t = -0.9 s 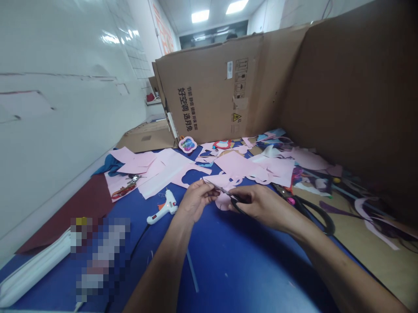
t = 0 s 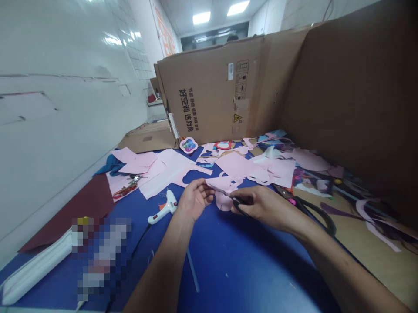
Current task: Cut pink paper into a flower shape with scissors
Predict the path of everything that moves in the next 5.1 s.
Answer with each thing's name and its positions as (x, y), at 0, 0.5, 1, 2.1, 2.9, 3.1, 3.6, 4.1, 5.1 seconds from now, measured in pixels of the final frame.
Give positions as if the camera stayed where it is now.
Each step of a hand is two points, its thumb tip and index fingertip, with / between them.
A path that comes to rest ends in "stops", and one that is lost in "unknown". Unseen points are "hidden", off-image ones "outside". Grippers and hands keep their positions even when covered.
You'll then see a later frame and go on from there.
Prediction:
left hand: (204, 181)/(206, 182) (209, 183)/(204, 183) (204, 177)/(205, 180) (212, 183)/(210, 181) (218, 184)/(215, 182) (218, 184)/(215, 182) (218, 185)/(215, 184) (216, 182)/(214, 182) (218, 181)/(214, 182)
right hand: (235, 206)/(236, 211) (236, 207)/(232, 209) (234, 207)/(232, 210) (237, 203)/(232, 202) (238, 203)/(232, 202) (237, 203)/(230, 201) (238, 206)/(231, 205) (236, 205)/(232, 205) (237, 202)/(229, 198)

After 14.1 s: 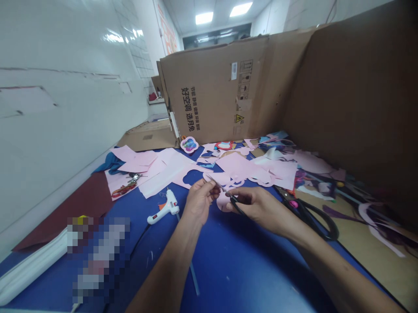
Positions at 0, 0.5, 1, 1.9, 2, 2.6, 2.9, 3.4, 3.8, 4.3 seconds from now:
right hand: (229, 206)/(226, 207) (230, 206)/(225, 205) (230, 206)/(226, 206) (231, 206)/(227, 209) (230, 206)/(227, 209) (231, 205)/(227, 207) (233, 205)/(228, 206) (233, 206)/(226, 199) (234, 206)/(226, 198) (235, 206)/(228, 195)

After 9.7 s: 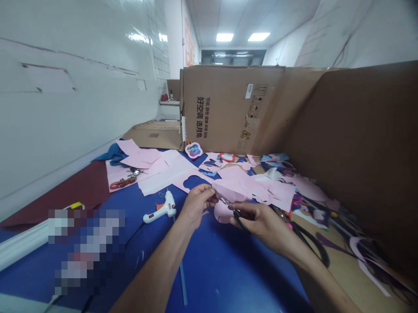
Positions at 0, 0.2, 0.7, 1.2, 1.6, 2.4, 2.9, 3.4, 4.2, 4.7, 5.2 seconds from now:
right hand: (231, 220)/(222, 210) (231, 219)/(223, 208) (232, 219)/(222, 209) (231, 219)/(226, 217) (232, 220)/(228, 221) (235, 220)/(225, 214) (239, 219)/(225, 207) (238, 219)/(225, 208) (233, 220)/(224, 211) stops

